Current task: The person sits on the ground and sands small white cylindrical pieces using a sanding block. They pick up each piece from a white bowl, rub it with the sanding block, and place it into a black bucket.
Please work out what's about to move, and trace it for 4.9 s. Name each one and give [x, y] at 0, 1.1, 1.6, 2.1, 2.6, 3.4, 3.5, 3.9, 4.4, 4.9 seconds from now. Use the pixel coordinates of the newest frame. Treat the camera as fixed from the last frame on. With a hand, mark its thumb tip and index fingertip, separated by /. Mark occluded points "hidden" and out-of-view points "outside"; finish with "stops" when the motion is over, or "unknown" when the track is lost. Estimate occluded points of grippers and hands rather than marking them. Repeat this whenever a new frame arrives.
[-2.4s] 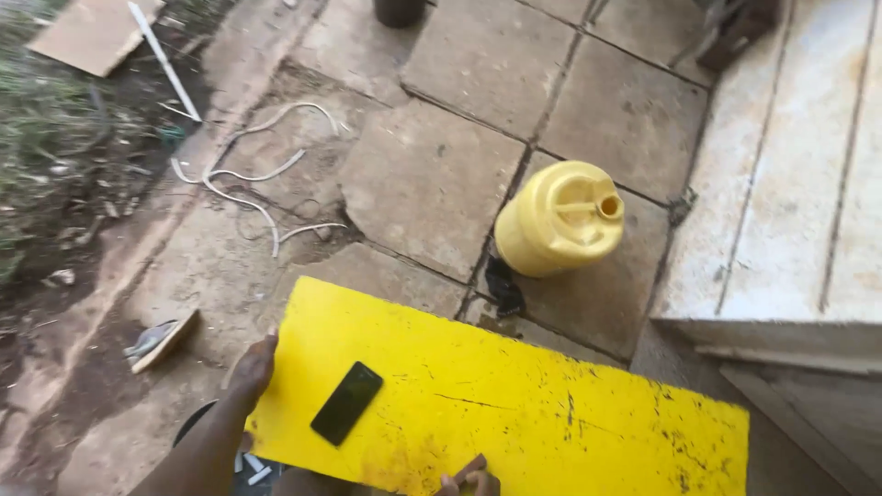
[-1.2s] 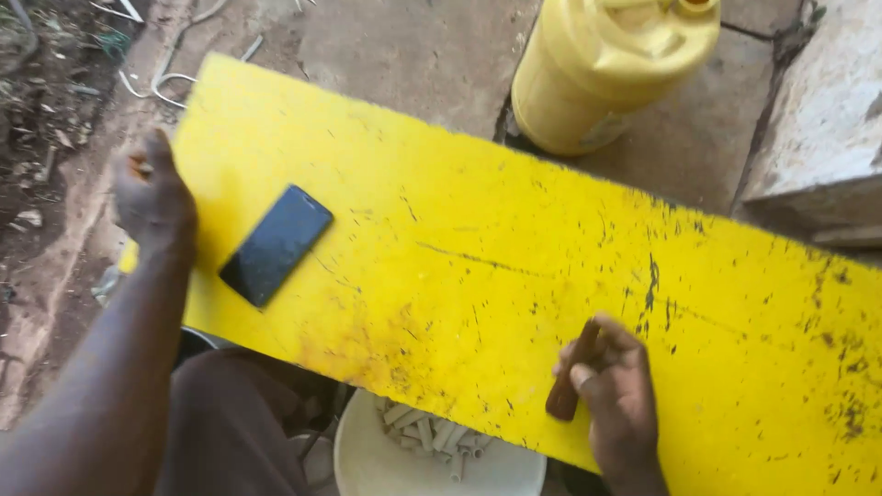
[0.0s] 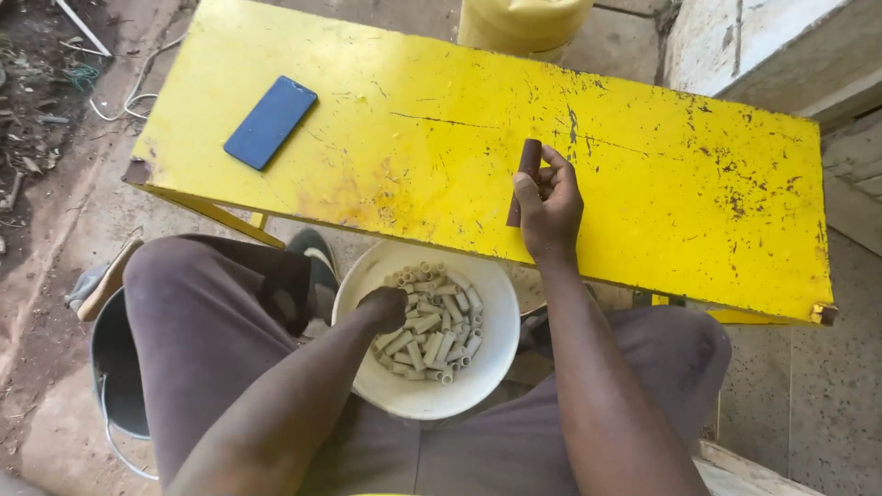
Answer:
dark red-brown sanding block: [524, 182] [488, 262] [439, 301] [44, 343] [418, 317] hidden hidden hidden hidden [418, 323]
small white cylindrical piece: hidden [432, 292] [416, 278] outside [406, 277] hidden hidden hidden hidden [416, 284]
left hand: [402, 319]/[404, 311] [443, 310]/[453, 287] [437, 290]/[435, 270] [57, 336]/[36, 303] [411, 291]/[416, 286] [448, 321]/[438, 330] [451, 330]/[448, 337] [452, 349]/[446, 352] [435, 318]/[440, 314] [441, 296]/[436, 301]
right hand: [523, 177]/[543, 153] [497, 249]/[495, 218] [444, 287]/[451, 252] [469, 300]/[472, 283] [438, 289]/[428, 295] [408, 335]/[423, 326] [406, 335]/[420, 325] [411, 331]/[427, 324] [410, 308]/[421, 291] [442, 282]/[443, 278]

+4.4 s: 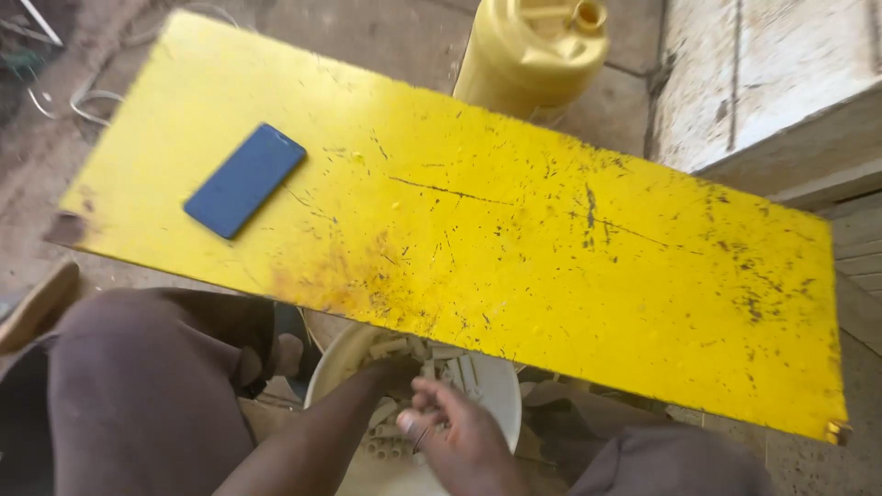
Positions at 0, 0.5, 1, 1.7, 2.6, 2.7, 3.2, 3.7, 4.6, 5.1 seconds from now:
dark red-brown sanding block: hidden [405, 429] [412, 438] [458, 428] [426, 446] [432, 439] [435, 456] [450, 448] [445, 440] [436, 416]
small white cylindrical piece: hidden [405, 382] [408, 375] [426, 396] [421, 406] [424, 403] [425, 413] [443, 420] [426, 408] [424, 401]
left hand: [414, 385]/[418, 379] [433, 398]/[427, 402] [428, 387]/[434, 390] [445, 425]/[440, 390] [412, 403]/[414, 393] [415, 413]/[418, 404] [411, 430]/[418, 412] [419, 428]/[432, 409] [428, 425]/[432, 404] [421, 421]/[421, 404]
right hand: [398, 416]/[408, 382] [439, 393]/[437, 373] [432, 408]/[433, 389] [443, 403]/[467, 366] [434, 404]/[431, 427] [444, 395]/[440, 414] [440, 408]/[432, 419] [450, 406]/[444, 407] [441, 424]/[446, 421] [419, 438]/[430, 399]

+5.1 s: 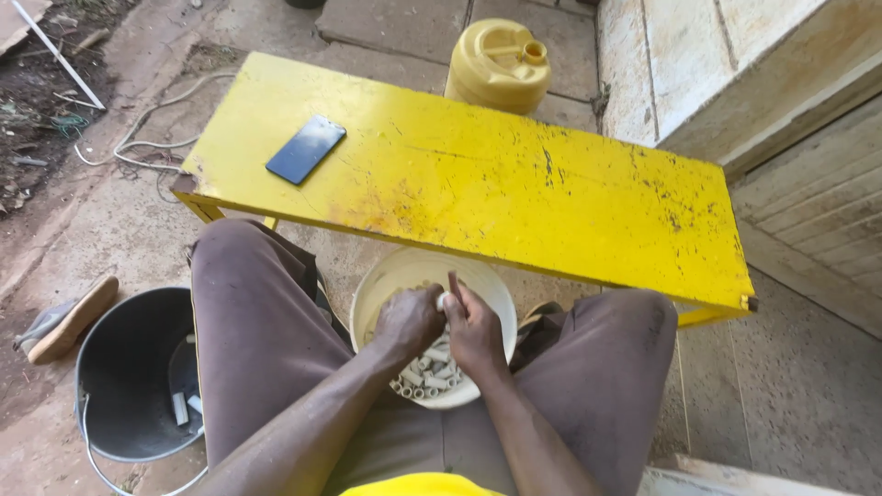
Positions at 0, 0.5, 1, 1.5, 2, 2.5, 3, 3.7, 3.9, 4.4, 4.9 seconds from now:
dark red-brown sanding block: [453, 292] [460, 298] [456, 299] [450, 307] [471, 315] [445, 335] [450, 324] hidden hidden hidden hidden
small white cylindrical piece: [442, 300] [432, 284] [443, 277] [440, 270] [438, 274] [435, 282] [438, 304] [441, 314] [444, 304] stops
left hand: [442, 312]/[440, 307] [465, 276]/[461, 270] [461, 295]/[466, 276] [471, 274]/[470, 252] [455, 265]/[455, 255] [431, 258]/[438, 263] [412, 266]/[449, 290] [413, 266]/[455, 294] [413, 263]/[454, 293] [412, 266]/[452, 291] [420, 269]/[444, 286]
right hand: [443, 301]/[448, 289] [463, 284]/[454, 277] [435, 289]/[449, 278] [471, 269]/[455, 282] [471, 277]/[476, 273] [446, 289]/[445, 286] [462, 283]/[463, 289] [448, 291]/[450, 297] [445, 295]/[449, 306] [446, 296]/[451, 312] [448, 300]/[458, 319]

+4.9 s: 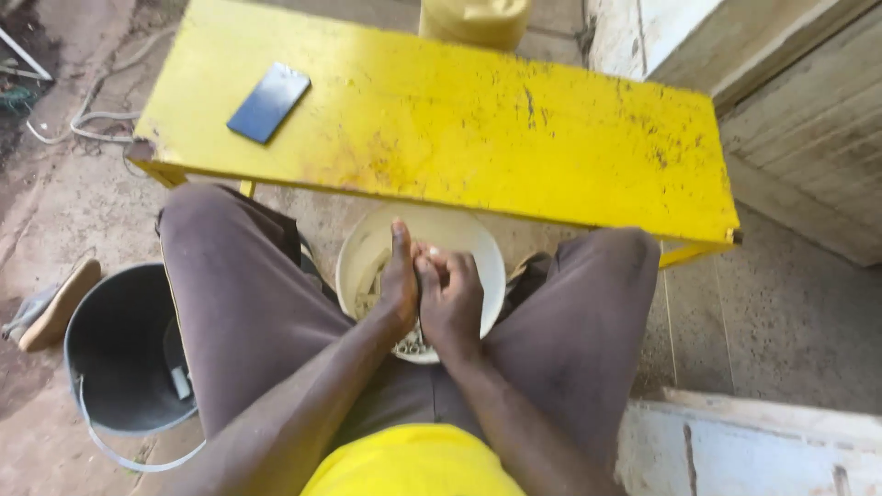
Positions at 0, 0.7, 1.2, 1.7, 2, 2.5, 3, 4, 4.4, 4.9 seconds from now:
small white cylindrical piece: [433, 255] [430, 257] [423, 272] [429, 271] [432, 270] [436, 269] [436, 252] [430, 257] [422, 247] [434, 257]
left hand: [402, 218]/[430, 236] [409, 210]/[437, 233] [386, 210]/[441, 239] [395, 208]/[438, 237] [397, 216]/[432, 244] [416, 234]/[427, 250] [419, 227]/[424, 242] [426, 224]/[429, 245] [408, 216]/[419, 232] [430, 217]/[440, 240]
right hand: [432, 248]/[444, 266] [456, 220]/[457, 227] [429, 236]/[434, 246] [431, 236]/[441, 251] [426, 243]/[434, 255] [436, 247]/[443, 261] [429, 250]/[439, 257] [444, 243]/[452, 254] [423, 251]/[432, 265] [471, 211]/[474, 226]

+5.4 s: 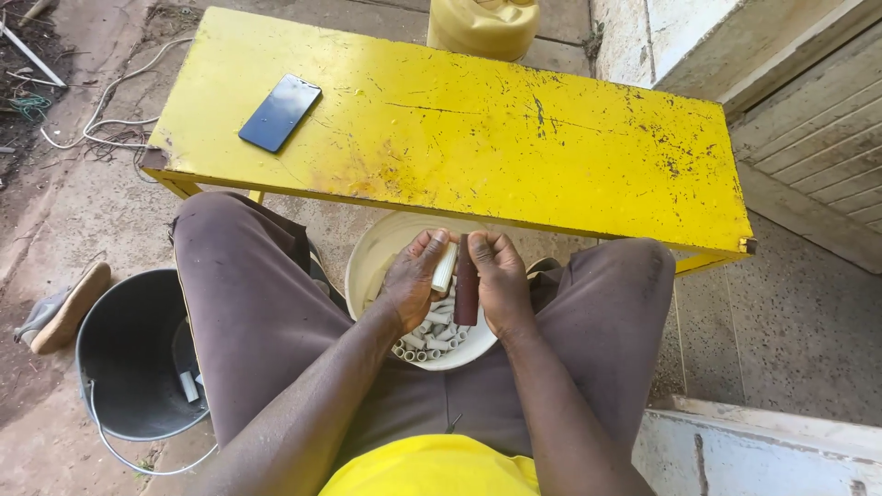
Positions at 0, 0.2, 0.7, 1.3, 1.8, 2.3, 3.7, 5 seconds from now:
dark red-brown sanding block: [466, 281] [456, 294] [448, 292] hidden hidden hidden hidden [449, 293]
small white cylindrical piece: [444, 267] [438, 267] [435, 261] [441, 278] [442, 261] [441, 280] [436, 274] [427, 260]
left hand: [446, 233]/[455, 238] [427, 225]/[458, 243] [423, 228]/[435, 240] [427, 233]/[440, 249] [427, 236]/[433, 253] [416, 232]/[462, 259] [406, 233]/[445, 252] [409, 221]/[427, 242]
right hand: [477, 234]/[477, 245] [456, 244]/[459, 244] [453, 251]/[452, 258] [451, 238]/[453, 252] [444, 255]/[451, 272] [467, 241]/[473, 254] [456, 247]/[460, 245] [455, 257]/[453, 258]

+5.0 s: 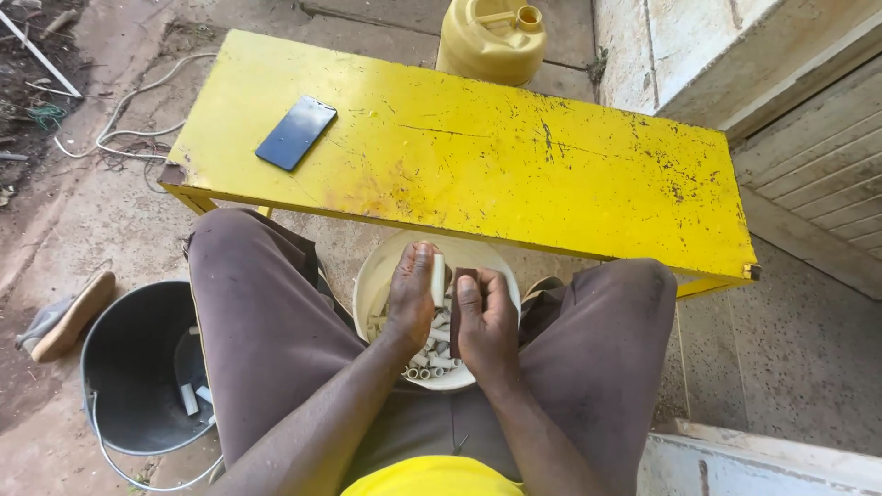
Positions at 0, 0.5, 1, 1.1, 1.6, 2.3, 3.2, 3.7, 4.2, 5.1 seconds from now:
dark red-brown sanding block: [459, 313] [459, 304] [480, 287] [482, 275] [477, 275] [457, 266] [473, 191] [452, 190] [439, 196] [441, 200]
small white cylindrical piece: [438, 280] [446, 268] [461, 274] [460, 267] [486, 265] [518, 259] [512, 198] [475, 185] [448, 199] [459, 190]
left hand: [421, 242]/[438, 262] [447, 258]/[456, 242] [457, 268]/[466, 241] [456, 277]/[463, 239] [467, 279]/[444, 230] [462, 288]/[461, 276] [478, 203]/[476, 184] [449, 206]/[437, 179] [428, 232]/[440, 224] [441, 225]/[437, 223]
right hand: [466, 277]/[463, 278] [453, 278]/[473, 269] [476, 269]/[487, 263] [466, 276]/[474, 257] [484, 265]/[490, 252] [526, 255]/[520, 241] [505, 192]/[506, 191] [465, 179]/[475, 183] [433, 196]/[450, 196] [434, 194]/[453, 195]

